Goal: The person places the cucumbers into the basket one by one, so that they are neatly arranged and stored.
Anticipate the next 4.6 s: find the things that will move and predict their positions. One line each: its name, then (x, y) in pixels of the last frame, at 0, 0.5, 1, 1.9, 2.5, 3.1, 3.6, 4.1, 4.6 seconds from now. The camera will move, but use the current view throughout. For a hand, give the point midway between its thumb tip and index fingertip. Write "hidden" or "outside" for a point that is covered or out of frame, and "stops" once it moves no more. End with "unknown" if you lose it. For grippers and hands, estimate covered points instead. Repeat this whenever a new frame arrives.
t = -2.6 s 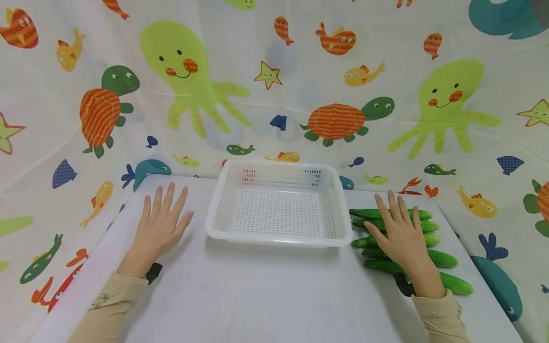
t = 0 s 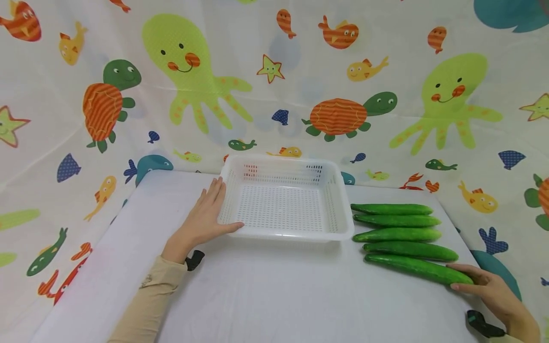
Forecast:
green cucumber: (419, 268) (419, 267) (420, 266) (427, 232) (393, 176) (323, 149) (290, 167) (281, 178) (280, 183)

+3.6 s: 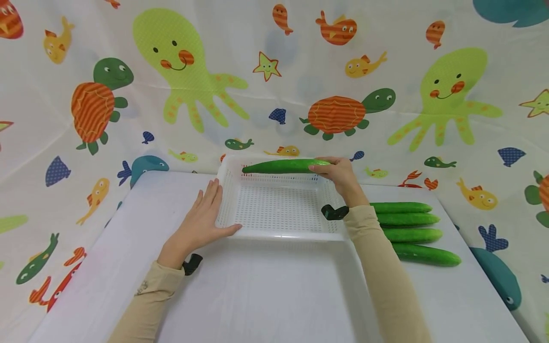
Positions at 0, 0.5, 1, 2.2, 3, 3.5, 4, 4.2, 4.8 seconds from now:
green cucumber: (287, 167) (278, 177) (278, 183) (278, 190) stops
right hand: (308, 163) (295, 172) (297, 181) (346, 147) (467, 200) (444, 243) (430, 254) (430, 255) (435, 254)

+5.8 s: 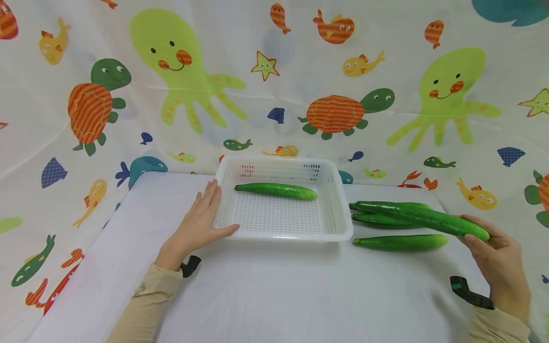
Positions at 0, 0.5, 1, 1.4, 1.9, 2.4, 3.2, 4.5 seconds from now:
green cucumber: (422, 216) (386, 196) (336, 167) (299, 163) (282, 178) (279, 194) (277, 199) (277, 199)
right hand: (461, 225) (424, 201) (371, 166) (327, 156) (303, 173) (298, 190) (302, 188) (430, 191)

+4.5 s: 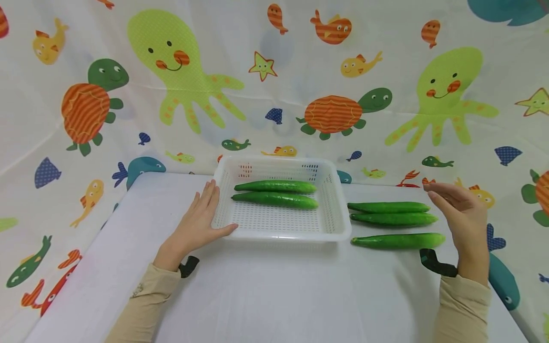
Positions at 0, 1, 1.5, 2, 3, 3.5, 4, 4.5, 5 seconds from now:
green cucumber: (399, 241) (397, 240) (398, 239) (400, 239) (416, 180) (370, 155) (305, 169) (281, 199) (278, 204)
right hand: (428, 190) (419, 238) (415, 244) (419, 243) (447, 187) (401, 164) (333, 172) (302, 199) (298, 203)

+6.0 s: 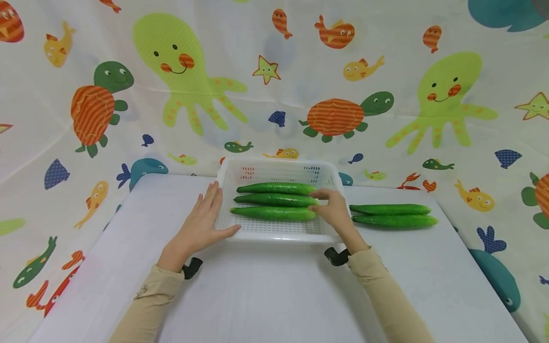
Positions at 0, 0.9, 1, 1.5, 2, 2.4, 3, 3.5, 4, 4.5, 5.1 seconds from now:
green cucumber: (395, 221) (395, 221) (395, 221) (395, 221) (394, 219) (393, 223) (394, 227) (396, 226) (400, 214) (397, 191) (345, 176)
right hand: (305, 201) (407, 179) (418, 181) (423, 207) (414, 222) (410, 232) (410, 234) (414, 233) (424, 224) (426, 205) (375, 184)

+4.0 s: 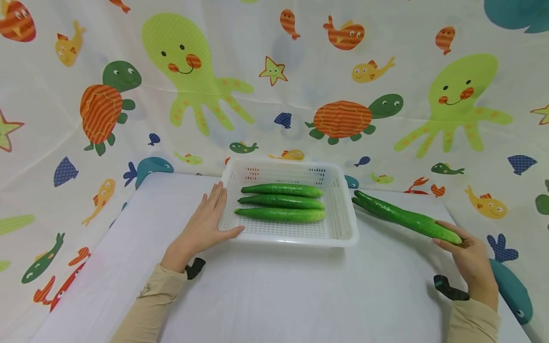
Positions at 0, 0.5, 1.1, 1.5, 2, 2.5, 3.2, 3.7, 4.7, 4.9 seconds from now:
green cucumber: (407, 219) (405, 196) (351, 179) (308, 187) (287, 215) (282, 227) (285, 233) stops
green cucumber: (390, 205) (390, 205) (390, 205) (390, 205) (390, 205) (390, 205) (390, 205) (390, 205) (398, 215) (399, 215)
right hand: (432, 229) (434, 210) (382, 188) (336, 190) (308, 213) (309, 221) (325, 206) (399, 180) (418, 217) (417, 219)

